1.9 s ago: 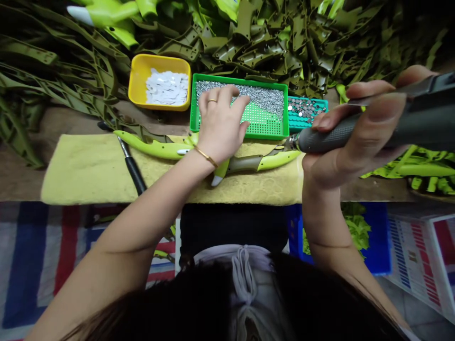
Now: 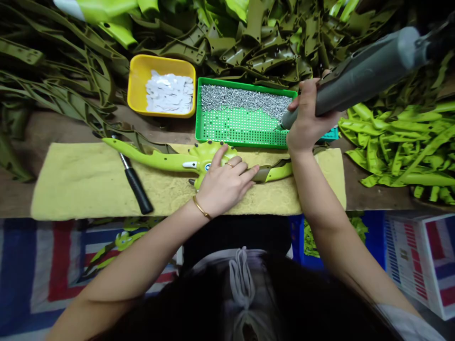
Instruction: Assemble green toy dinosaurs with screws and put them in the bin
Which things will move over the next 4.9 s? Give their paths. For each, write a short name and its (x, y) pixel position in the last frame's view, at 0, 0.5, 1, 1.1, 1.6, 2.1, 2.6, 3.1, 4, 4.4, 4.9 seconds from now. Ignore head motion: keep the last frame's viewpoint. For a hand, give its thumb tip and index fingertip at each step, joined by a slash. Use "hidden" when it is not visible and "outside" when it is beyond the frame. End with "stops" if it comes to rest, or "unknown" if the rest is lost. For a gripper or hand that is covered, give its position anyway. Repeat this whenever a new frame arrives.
grey electric screwdriver: (355, 79) (382, 110) (358, 142) (368, 112) (347, 72) (334, 183) (324, 175) (334, 72) (305, 120) (304, 59) (292, 98)
assembled green toy dinosaur: (208, 161) (207, 158) (206, 159) (207, 160) (215, 167) (222, 167) (224, 168) (226, 167) (233, 169) stops
left hand: (252, 180)/(258, 169) (253, 180)/(258, 169) (253, 179)/(258, 169) (254, 179)/(258, 169) (194, 181)/(186, 175) (215, 182)/(201, 181) (214, 183)/(203, 182) (216, 182)/(204, 180) (223, 182)/(212, 182) (222, 182)/(212, 181) (228, 194)/(213, 181)
right hand: (305, 87)/(303, 68) (341, 107)/(358, 83) (291, 144)/(309, 115) (316, 116)/(339, 89) (300, 82)/(311, 73) (287, 191)/(317, 145) (263, 183)/(285, 135) (285, 88)/(292, 65) (239, 146)/(255, 112) (263, 68)/(277, 53) (283, 84)/(294, 40)

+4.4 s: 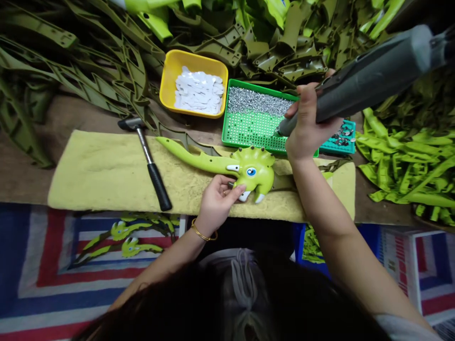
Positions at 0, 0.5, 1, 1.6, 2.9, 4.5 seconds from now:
grey electric screwdriver: (359, 82) (371, 119) (343, 205) (354, 83) (312, 146) (310, 107)
assembled green toy dinosaur: (255, 173) (257, 172) (258, 167) (259, 175) (248, 181) (246, 183)
left hand: (248, 186)/(234, 183) (252, 198)/(235, 183) (253, 199)/(235, 184) (254, 202)/(241, 187) (252, 201)/(242, 185) (216, 163)/(205, 157)
right hand: (317, 86)/(327, 71) (363, 113)/(384, 76) (252, 233)/(276, 183) (302, 91)/(313, 75) (227, 174)/(247, 121) (205, 149)/(210, 111)

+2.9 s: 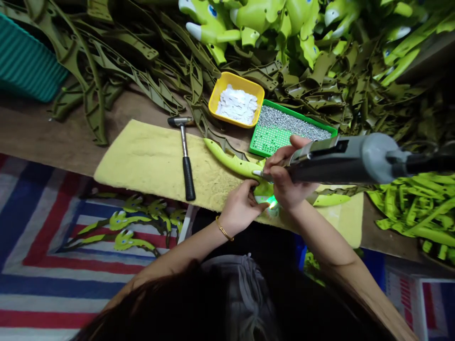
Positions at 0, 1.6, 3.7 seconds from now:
grey electric screwdriver: (334, 161) (328, 130) (307, 76)
assembled green toy dinosaur: (265, 188) (265, 187) (271, 194)
left hand: (269, 205)/(261, 189) (247, 164)/(234, 159) (232, 164)/(213, 143)
right hand: (270, 169)/(292, 132) (258, 147)/(266, 121) (258, 83)/(257, 57)

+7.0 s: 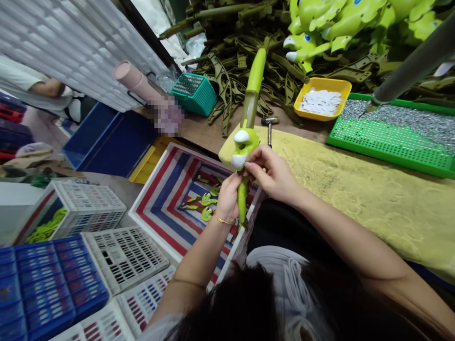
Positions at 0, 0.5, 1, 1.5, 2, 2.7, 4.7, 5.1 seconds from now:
assembled green toy dinosaur: (245, 147) (240, 150) (242, 149) (230, 164) (230, 205) (230, 198) (211, 219) (203, 206)
black-handled hammer: (270, 137) (270, 137) (270, 137) (271, 138) (289, 168) (296, 149) (303, 145) (272, 152)
left hand: (244, 171)/(246, 176) (240, 173)/(244, 177) (243, 173)/(245, 177) (228, 181)/(230, 183) (228, 221)/(218, 212) (228, 210)/(222, 202) (218, 223)/(215, 220) (205, 201)/(202, 200)
right hand: (247, 166)/(251, 165) (243, 166)/(248, 165) (244, 166)/(247, 165) (269, 159)/(270, 148) (305, 199)/(296, 178) (302, 174)/(298, 155) (303, 165)/(304, 149) (274, 172)/(274, 159)

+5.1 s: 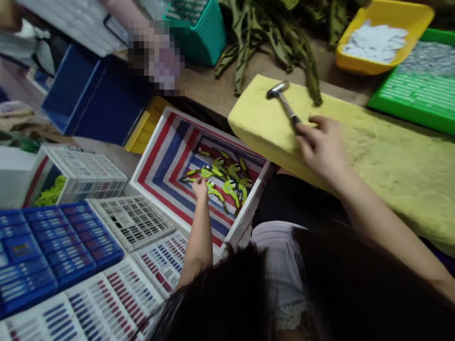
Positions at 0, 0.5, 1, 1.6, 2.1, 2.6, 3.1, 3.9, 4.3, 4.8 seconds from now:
green dinosaur half shell: hidden hidden hidden outside (452, 145) outside outside outside outside outside
right hand: (300, 140)/(299, 126) (450, 277)/(450, 277) (410, 283)/(406, 285) outside outside outside outside outside outside outside

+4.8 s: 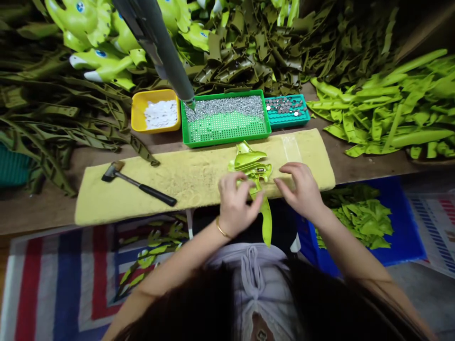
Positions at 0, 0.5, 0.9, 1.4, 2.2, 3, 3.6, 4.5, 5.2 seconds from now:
green dinosaur half shell: (255, 175) (252, 175) (257, 174) (255, 170) (250, 174) (251, 168) (254, 170) (244, 169) (244, 168)
long olive plastic wing piece: hidden hidden hidden hidden (140, 176) (169, 185) (195, 174) (190, 174) (198, 166)
left hand: (265, 186)/(259, 183) (277, 237)/(266, 208) (233, 225)/(249, 215) (82, 103)/(87, 124) (149, 181)/(144, 171) (235, 174)/(230, 153) (241, 176)/(244, 161) (234, 175)/(241, 164) (186, 159)/(183, 166)
right hand: (275, 180)/(277, 173) (268, 189)/(261, 182) (267, 192)/(262, 181) (252, 186)/(255, 184) (262, 168)/(262, 164) (259, 170)/(265, 169) (263, 163)/(261, 158) (247, 168)/(242, 164) (251, 169)/(245, 161)

